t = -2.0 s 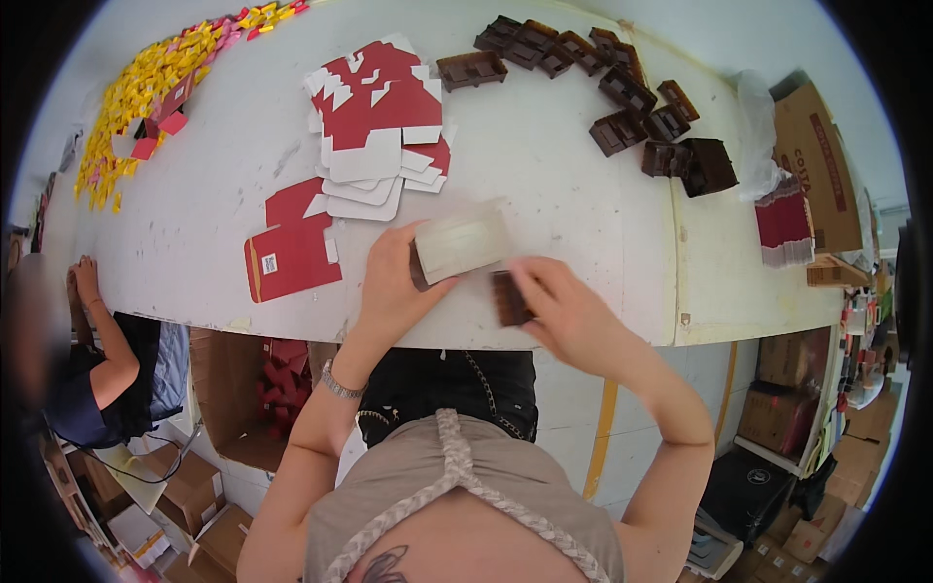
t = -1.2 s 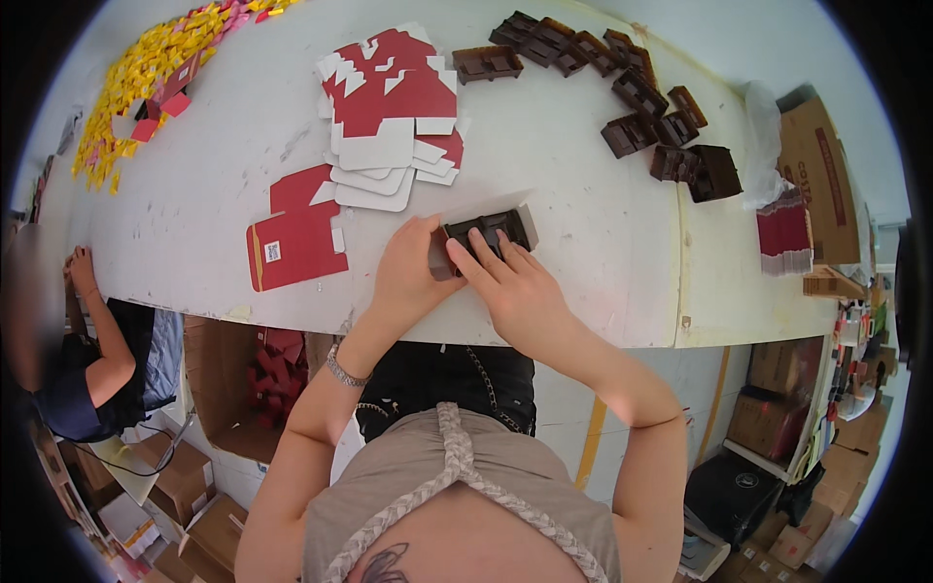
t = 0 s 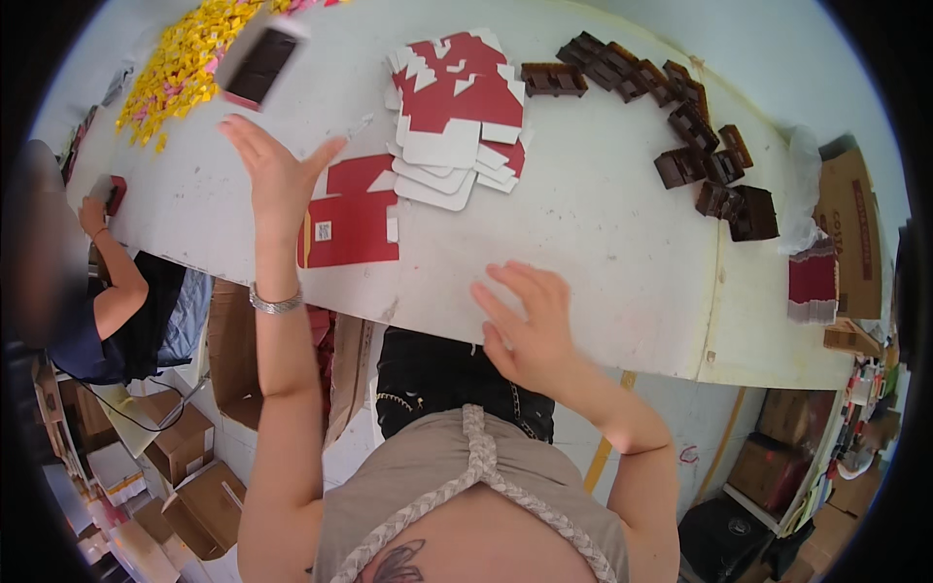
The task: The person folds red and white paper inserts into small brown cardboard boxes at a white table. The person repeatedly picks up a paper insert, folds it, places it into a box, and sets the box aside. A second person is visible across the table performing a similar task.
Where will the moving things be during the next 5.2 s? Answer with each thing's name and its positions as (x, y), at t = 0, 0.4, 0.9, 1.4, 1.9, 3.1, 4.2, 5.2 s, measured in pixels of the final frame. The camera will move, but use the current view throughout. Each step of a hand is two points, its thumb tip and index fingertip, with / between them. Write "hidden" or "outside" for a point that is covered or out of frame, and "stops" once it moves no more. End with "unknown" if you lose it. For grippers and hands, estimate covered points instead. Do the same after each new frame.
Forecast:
red and white cardboard box: (350, 222) (383, 303) (485, 286) (517, 312) (505, 343) (509, 267) (539, 290) (536, 249)
brown plastic tray: (723, 166) (723, 166) (723, 166) (723, 166) (723, 166) (723, 166) (723, 166) (543, 253)
left hand: (354, 151)/(261, 118) (390, 347)/(403, 290) (473, 267)/(449, 225) (475, 301)/(480, 228) (481, 299)/(487, 299) (507, 312)/(493, 252) (523, 316)/(517, 236) (519, 288)/(504, 221)
right hand: (492, 327)/(480, 292) (470, 342)/(470, 319) (498, 329)/(510, 269) (516, 336)/(555, 272) (543, 308)/(540, 320) (551, 345)/(556, 307) (508, 347)/(504, 316) (551, 275)/(540, 234)

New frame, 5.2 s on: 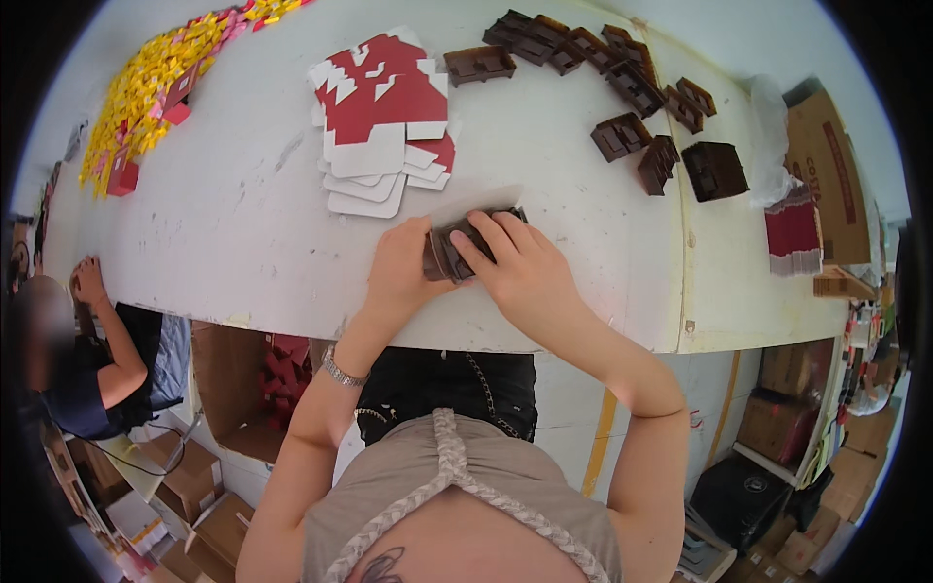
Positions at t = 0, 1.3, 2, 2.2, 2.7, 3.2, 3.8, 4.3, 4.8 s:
red and white cardboard box: (469, 240) (393, 172) (111, 206) stops
brown plastic tray: (478, 243) (386, 175) hidden hidden hidden hidden hidden hidden hidden
red and white cardboard box: hidden (392, 101) (402, 185) (454, 242) (451, 290) (458, 307) (449, 296) (474, 317) (471, 340)
left hand: (466, 282)/(437, 217) (385, 217)/(330, 181) (378, 163)/(329, 122) (399, 216)/(398, 163) (387, 243)/(412, 212) (431, 253)/(439, 277) (449, 300)/(426, 263) (475, 369)/(463, 320) (477, 395)/(446, 282)
right hand: (493, 265)/(471, 224) (478, 221)/(482, 198) (445, 218)/(443, 179) (463, 265)/(481, 191) (493, 268)/(497, 273) (490, 291)/(470, 301) (475, 339)/(471, 331) (472, 344)/(461, 321) (457, 331)/(453, 301)

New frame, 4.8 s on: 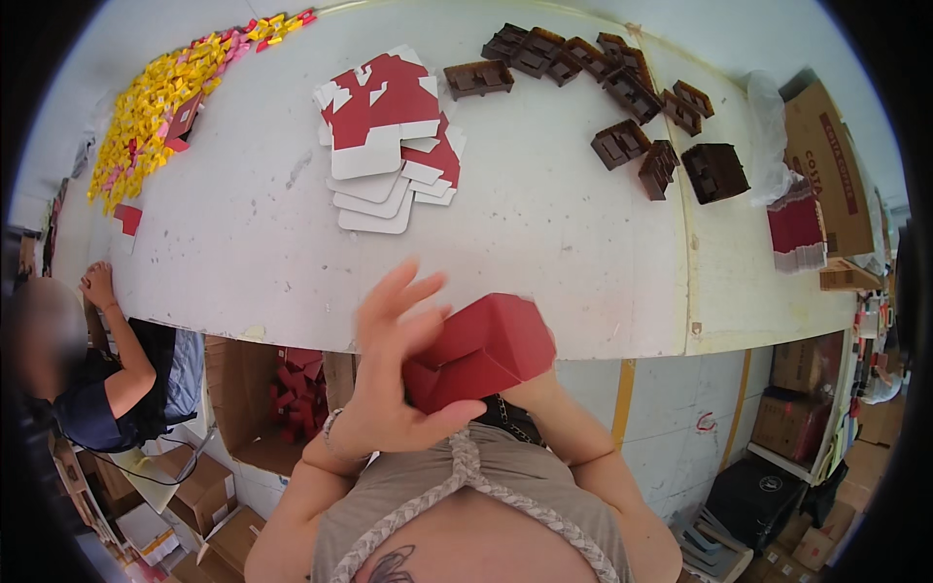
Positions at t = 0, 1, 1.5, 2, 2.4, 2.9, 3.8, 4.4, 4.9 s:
red and white cardboard box: (478, 351) (442, 257) (436, 278) (446, 262) (444, 259) (445, 252) (229, 151) (98, 239) (98, 239)
brown plastic tray: (478, 79) (545, 220) (437, 282) (471, 260) (456, 256) (455, 254) (236, 144) hidden hidden
red and white cardboard box: hidden hidden hidden hidden hidden hidden (381, 109) (385, 109) (401, 172)
left hand: (484, 403)/(452, 297) (447, 303)/(415, 249) (458, 303)/(425, 247) (467, 309)/(423, 247) (463, 305)/(420, 250) (460, 293)/(416, 249) (282, 189)/(203, 181) (363, 155)/(331, 126) (380, 157)/(350, 129)
right hand: (465, 343)/(460, 314) (554, 232)/(558, 192) (477, 294)/(450, 263) (491, 286)/(468, 261) (494, 279)/(470, 264) (479, 285)/(467, 269) (440, 215)/(450, 181) (413, 117)/(439, 102) (452, 203)/(451, 182)

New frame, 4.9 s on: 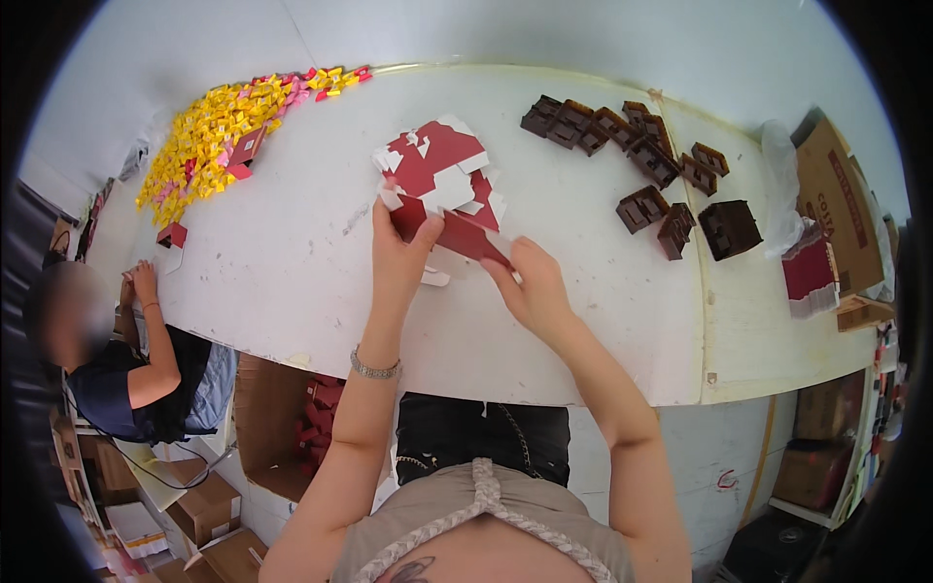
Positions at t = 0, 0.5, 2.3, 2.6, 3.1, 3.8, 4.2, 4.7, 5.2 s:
red and white cardboard box: (449, 230) (499, 306) (452, 454) (441, 447) (457, 362) (492, 378) (486, 355) (448, 350) (532, 331)
left hand: (430, 216)/(404, 188) (459, 291)/(459, 243) (446, 433)/(444, 422) (434, 417)/(429, 415) (428, 365)/(431, 338) (491, 418)/(483, 386) (484, 393)/(465, 331) (442, 365)/(429, 312) (466, 349)/(459, 290)
right hand: (491, 260)/(491, 241) (502, 332)/(519, 265) (461, 435)/(447, 412) (452, 438)/(444, 408) (492, 436)/(478, 422) (484, 397)/(474, 374) (483, 374)/(474, 361) (437, 351)/(437, 337) (673, 237)/(699, 225)

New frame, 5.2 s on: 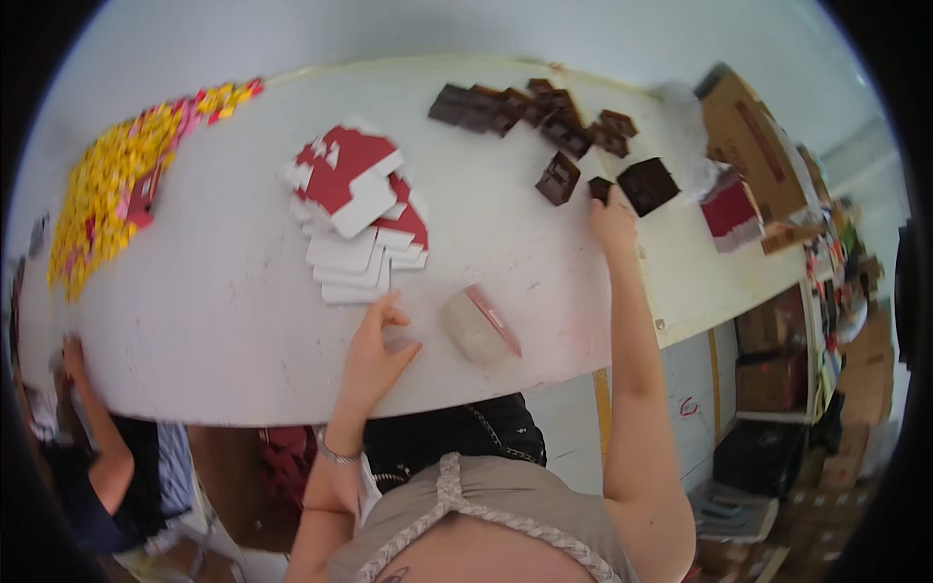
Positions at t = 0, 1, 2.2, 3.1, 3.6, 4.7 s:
red and white cardboard box: (481, 324) (466, 363) (423, 298) (425, 324) (94, 298) (94, 298)
brown plastic tray: (602, 191) (508, 355) (427, 301) (442, 331) hidden hidden
red and white cardboard box: hidden hidden hidden (353, 184) (352, 177) (470, 384)
left hand: (421, 358)/(398, 300) (469, 389)/(450, 310) (430, 331)/(387, 273) (420, 350)/(395, 296) (316, 261)/(240, 233) (402, 390)/(367, 340)
right hand: (591, 203)/(615, 187) (520, 368)/(509, 336) (464, 314)/(448, 293) (459, 345)/(452, 293) (364, 205)/(395, 171) (468, 391)/(476, 356)

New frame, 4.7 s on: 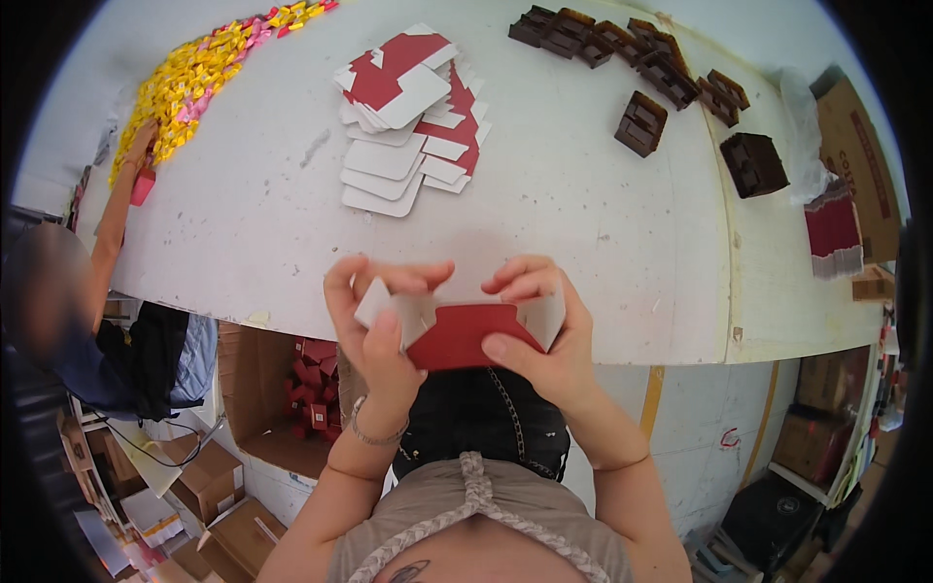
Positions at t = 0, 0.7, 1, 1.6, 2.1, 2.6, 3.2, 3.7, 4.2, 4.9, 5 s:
red and white cardboard box: (464, 326) (473, 440) (476, 453) (465, 393) (482, 349) (450, 319) (428, 363) (430, 352) (440, 238) (469, 240) (468, 224)
left hand: (387, 314)/(370, 246) (446, 422)/(451, 396) (459, 435)/(463, 437) (507, 403)/(494, 357) (508, 395)/(519, 335) (445, 347)/(425, 273) (514, 432)/(480, 353) (521, 393)/(476, 265) (473, 263)/(416, 172) (488, 273)/(469, 201) (473, 257)/(457, 194)
right hand: (480, 342)/(503, 299) (502, 427)/(520, 431) (498, 426)/(493, 422) (512, 336)/(513, 255) (520, 304)/(493, 267) (478, 400)/(465, 380) (514, 389)/(522, 368) (488, 355)/(478, 329) (526, 249)/(514, 221) (532, 240)/(538, 196) (534, 245)/(569, 200)

